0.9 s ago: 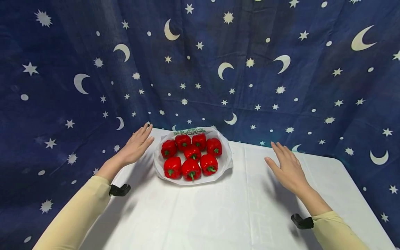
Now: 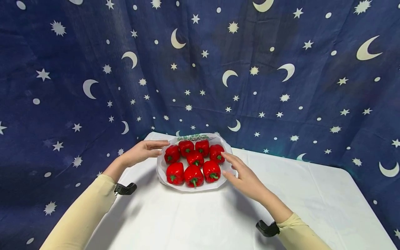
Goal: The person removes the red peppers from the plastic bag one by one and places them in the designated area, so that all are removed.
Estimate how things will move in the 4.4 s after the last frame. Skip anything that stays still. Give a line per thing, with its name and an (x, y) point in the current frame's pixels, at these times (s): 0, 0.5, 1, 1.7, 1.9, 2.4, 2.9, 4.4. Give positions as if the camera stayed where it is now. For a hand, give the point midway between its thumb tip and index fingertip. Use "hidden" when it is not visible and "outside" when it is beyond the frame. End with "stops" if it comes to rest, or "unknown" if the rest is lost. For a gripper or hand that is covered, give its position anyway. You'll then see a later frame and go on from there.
right hand: (223, 163) (211, 163) (213, 163) stops

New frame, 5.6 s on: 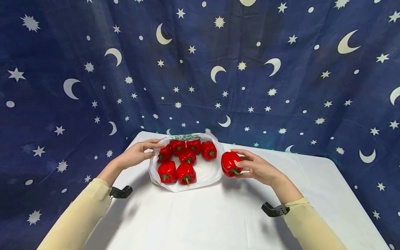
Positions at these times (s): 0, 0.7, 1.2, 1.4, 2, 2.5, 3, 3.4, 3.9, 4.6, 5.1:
red bell pepper: (231, 164) (255, 155) (253, 155) (252, 155) (249, 153) stops
right hand: (235, 158) (258, 149) (256, 149) (256, 149) (252, 148) (251, 148) (251, 148) (253, 148) (269, 141) (263, 139) (244, 143)

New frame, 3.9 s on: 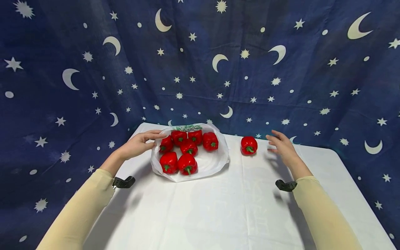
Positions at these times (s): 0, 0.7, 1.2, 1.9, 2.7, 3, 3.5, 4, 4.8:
right hand: (271, 132) (265, 131) (246, 135) (210, 149) (194, 155) (192, 155) (189, 158) stops

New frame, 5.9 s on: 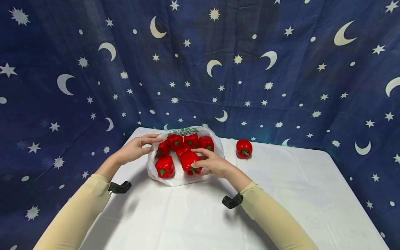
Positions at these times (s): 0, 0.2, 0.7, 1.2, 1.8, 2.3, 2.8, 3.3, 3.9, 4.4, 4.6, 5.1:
red bell pepper: (191, 163) (194, 162) (209, 156) (229, 149) (248, 146) (259, 146) (264, 146) (265, 148) (265, 151) stops
right hand: (192, 158) (196, 156) (213, 151) (233, 144) (253, 140) (264, 140) (268, 140) (269, 143) stops

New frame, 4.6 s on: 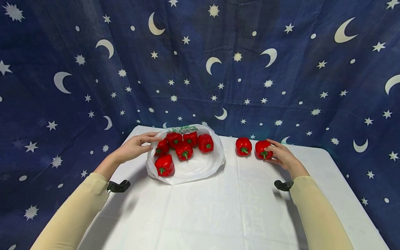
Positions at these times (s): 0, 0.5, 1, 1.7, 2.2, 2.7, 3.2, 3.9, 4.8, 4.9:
right hand: (269, 145) (269, 144) (272, 143) (284, 136) (275, 131) (254, 132) (223, 144) (182, 154) (170, 158) (169, 158)

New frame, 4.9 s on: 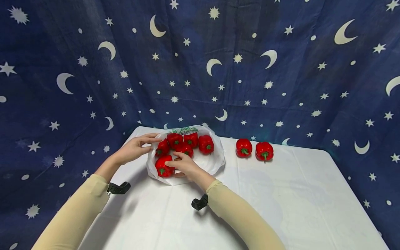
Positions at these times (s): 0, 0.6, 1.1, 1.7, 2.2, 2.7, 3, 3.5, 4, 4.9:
red bell pepper: (165, 167) (165, 166) (165, 167) (164, 165) (170, 162) (175, 159) (182, 158) (196, 156) (212, 155) (247, 154)
right hand: (170, 158) (167, 159) (165, 160) (165, 160) (171, 157) (176, 153) (183, 152) (199, 151) (215, 150) (251, 148)

